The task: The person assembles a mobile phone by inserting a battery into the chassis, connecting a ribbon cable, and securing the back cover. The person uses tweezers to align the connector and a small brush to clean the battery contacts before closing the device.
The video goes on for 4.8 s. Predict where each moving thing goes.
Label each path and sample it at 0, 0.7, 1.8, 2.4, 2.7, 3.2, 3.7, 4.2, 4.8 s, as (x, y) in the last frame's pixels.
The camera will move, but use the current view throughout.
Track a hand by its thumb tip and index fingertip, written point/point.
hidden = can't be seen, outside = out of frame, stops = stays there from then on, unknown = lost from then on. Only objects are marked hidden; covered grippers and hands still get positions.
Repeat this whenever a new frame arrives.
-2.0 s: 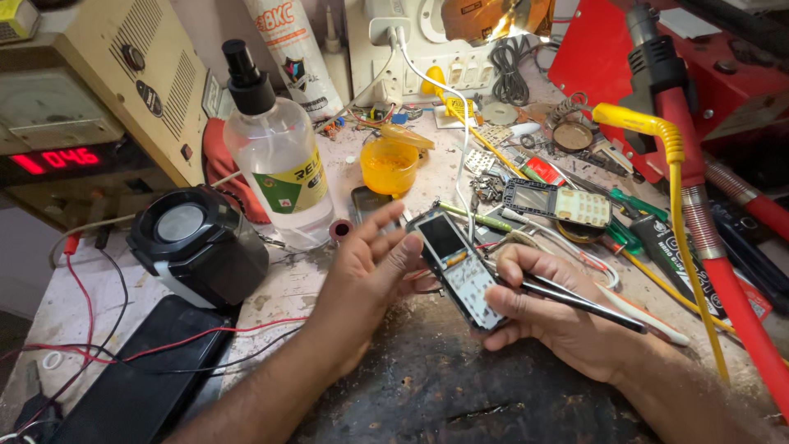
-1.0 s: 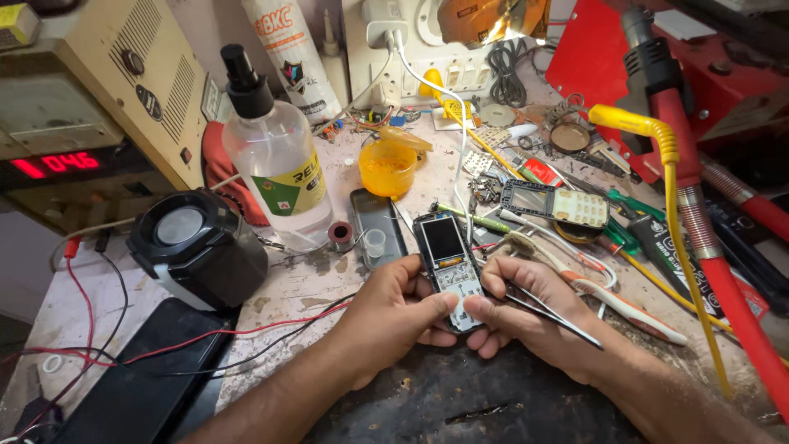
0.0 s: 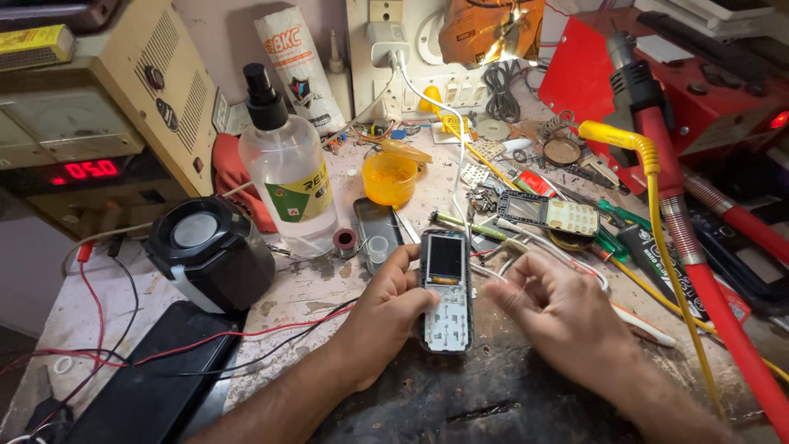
black keypad phone chassis: (445, 291) (447, 302) (441, 289) (438, 289) (436, 283) (441, 284) (442, 264) (441, 282) (452, 263)
phone front cover with keypad: (549, 213) (549, 213) (550, 202) (457, 252) (478, 246) (440, 278) (448, 265) hidden hidden
metal tweezers: (496, 275) (496, 320) stops
left hand: (439, 295)/(445, 250) (447, 289)/(458, 256) (422, 279)/(439, 253) (418, 260)/(434, 250) (416, 258)/(434, 249) (407, 268)/(430, 233) (438, 271)/(426, 215) (443, 262)/(437, 255) (450, 281)/(440, 263)
right hand: (495, 283)/(509, 290) (479, 280)/(476, 247) (556, 215)/(561, 176) (491, 274)/(485, 234) (494, 273)/(502, 226) (440, 312)/(449, 258) (452, 323)/(452, 261) (458, 315)/(444, 273) (470, 272)/(464, 236)

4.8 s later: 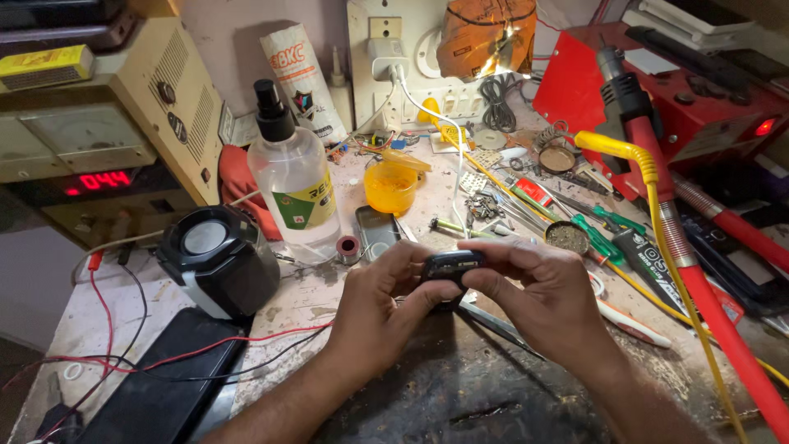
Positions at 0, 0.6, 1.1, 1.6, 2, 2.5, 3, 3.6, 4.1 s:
black keypad phone chassis: (451, 271) (460, 271) (472, 254) (385, 238) (392, 264) (420, 263) (443, 327) (446, 345) (442, 337)
metal tweezers: (497, 327) (497, 327) (497, 327) (476, 313) (522, 230) hidden hidden hidden hidden
left hand: (450, 288)/(441, 272) (440, 276)/(459, 274) (438, 282)/(446, 247) (419, 270)/(403, 253) (411, 251)/(408, 254) (406, 245)/(412, 233) (422, 341)/(418, 310) (429, 384)/(420, 318) (438, 389)/(420, 311)
right hand: (469, 279)/(463, 246) (502, 241)/(488, 229) (491, 270)/(496, 207) (467, 325)/(476, 295) (531, 243)/(534, 237) (448, 308)/(440, 277) (485, 339)/(468, 311) (544, 217)/(546, 205) (484, 239)/(482, 227)

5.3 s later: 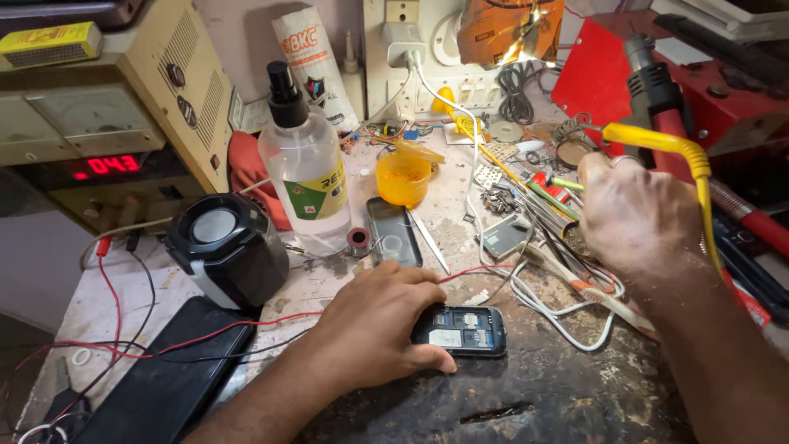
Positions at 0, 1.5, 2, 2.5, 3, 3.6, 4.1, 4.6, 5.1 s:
black keypad phone chassis: (454, 332) (453, 331) (456, 329) (442, 300) (452, 315) (454, 324) (447, 332) stops
light green precision screwdriver: (568, 184) (465, 256) (521, 216) (520, 240) (486, 238) (477, 256) (486, 252) (489, 253) (532, 206)
left hand: (451, 379)/(439, 304) (452, 377)/(436, 310) (470, 378)/(444, 287) (480, 299)/(456, 266) (469, 290)/(466, 262) (469, 288)/(469, 273) (463, 291)/(469, 270) stops
right hand: (599, 187)/(600, 182) (456, 272)/(456, 254) (504, 234)/(521, 244) (509, 255)/(507, 264) (480, 261)/(474, 252) (479, 266)/(475, 251) (469, 270)/(470, 258) (473, 272)/(472, 265) (520, 234)/(564, 179)

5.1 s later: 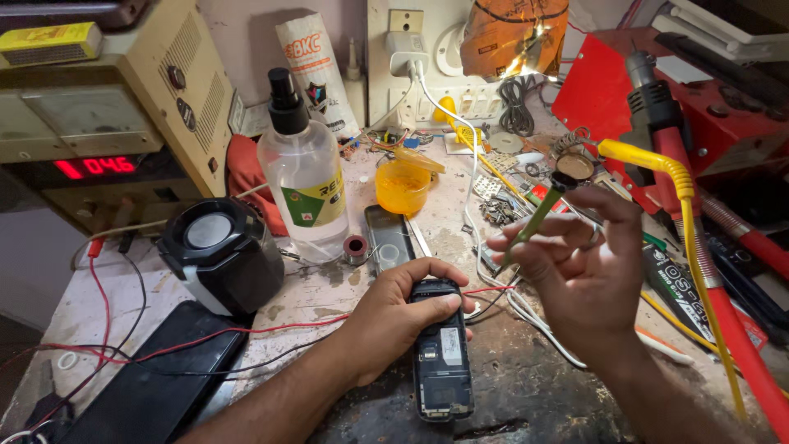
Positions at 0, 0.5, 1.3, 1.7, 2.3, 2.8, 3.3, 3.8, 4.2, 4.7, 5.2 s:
black keypad phone chassis: (441, 349) (438, 352) (438, 354) (438, 354) (440, 352) (439, 354) (439, 355) (441, 360) (440, 353) (438, 351) (434, 363)
light green precision screwdriver: (533, 224) (505, 251) (499, 258) (492, 264) (493, 262) (493, 261) (486, 264) (485, 267) (529, 206) (449, 246) (459, 249)
left hand: (457, 303)/(463, 285) (459, 306)/(463, 288) (458, 306)/(465, 287) (458, 305)/(464, 288) (456, 303)/(463, 292) (458, 307)/(465, 297) (460, 306)/(464, 297) (461, 310)/(464, 302) (461, 308)/(435, 285) (458, 310)/(460, 294) (460, 315)/(453, 305)
right hand: (519, 251)/(564, 197) (488, 278)/(544, 223) (487, 280)/(533, 237) (479, 290)/(523, 247) (484, 274)/(513, 238) (484, 283)/(530, 239) (480, 289)/(519, 248) (470, 289)/(514, 242) (501, 240)/(543, 180) (439, 260)/(446, 248) (448, 259)/(458, 247)

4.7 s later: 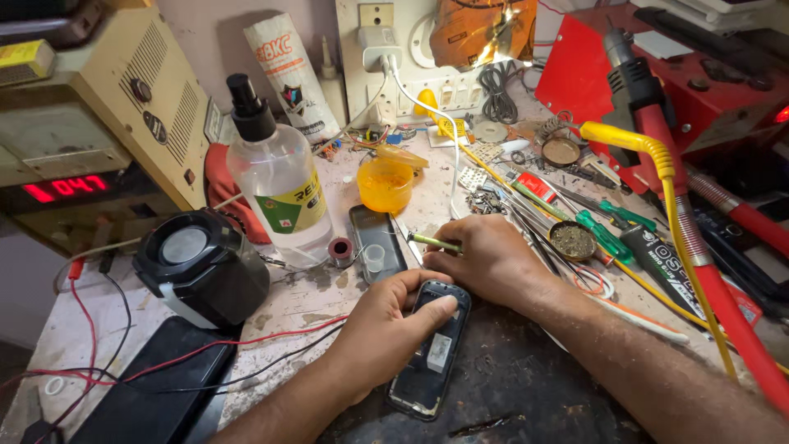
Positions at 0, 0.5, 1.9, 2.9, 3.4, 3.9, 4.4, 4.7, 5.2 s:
black keypad phone chassis: (430, 350) (428, 363) (412, 348) (412, 341) (413, 339) (414, 344) stops
light green precision screwdriver: (438, 243) (448, 245) (436, 265) (458, 228) (451, 237) (451, 248) (447, 242) (446, 244) (437, 247)
left hand: (448, 308)/(450, 292) (450, 313)/(444, 303) (434, 301)/(435, 289) (431, 296)/(431, 279) (431, 294)/(429, 279) (433, 298)/(431, 283) stops
right hand: (428, 259)/(435, 245) (437, 257)/(448, 244) (427, 284)/(428, 270) (454, 249)/(491, 195) (451, 258)/(483, 210) (444, 266)/(481, 226) (436, 263)/(466, 216) (434, 267)/(466, 219) (430, 274)/(453, 226)

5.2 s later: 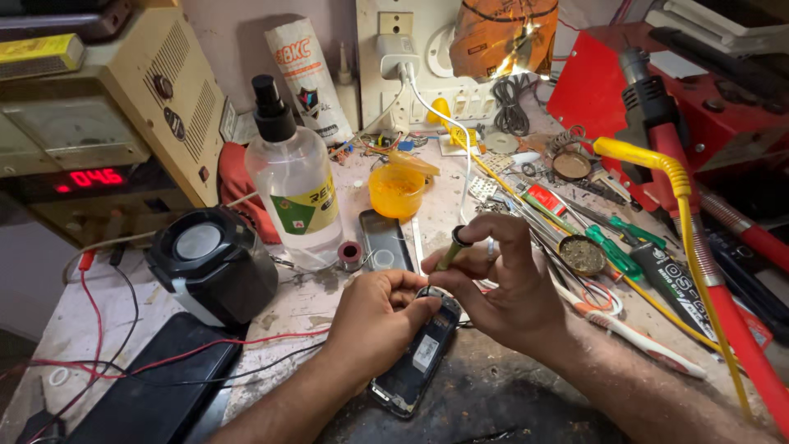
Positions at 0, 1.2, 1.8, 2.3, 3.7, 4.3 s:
black keypad phone chassis: (417, 353) (422, 336) (406, 260) (435, 318) (437, 334) (441, 340)
light green precision screwdriver: (449, 255) (459, 258) (479, 216) (471, 227) (475, 213) (476, 239)
left hand: (437, 304)/(436, 295) (434, 295)/(423, 279) (392, 246)/(369, 240) (441, 285)/(440, 259) (439, 297)/(442, 272) (439, 297)/(443, 281)
right hand: (440, 281)/(466, 236) (454, 269)/(461, 261) (467, 227)/(467, 242) (457, 250)/(450, 255) (476, 235)/(460, 222) (466, 258)/(515, 216)

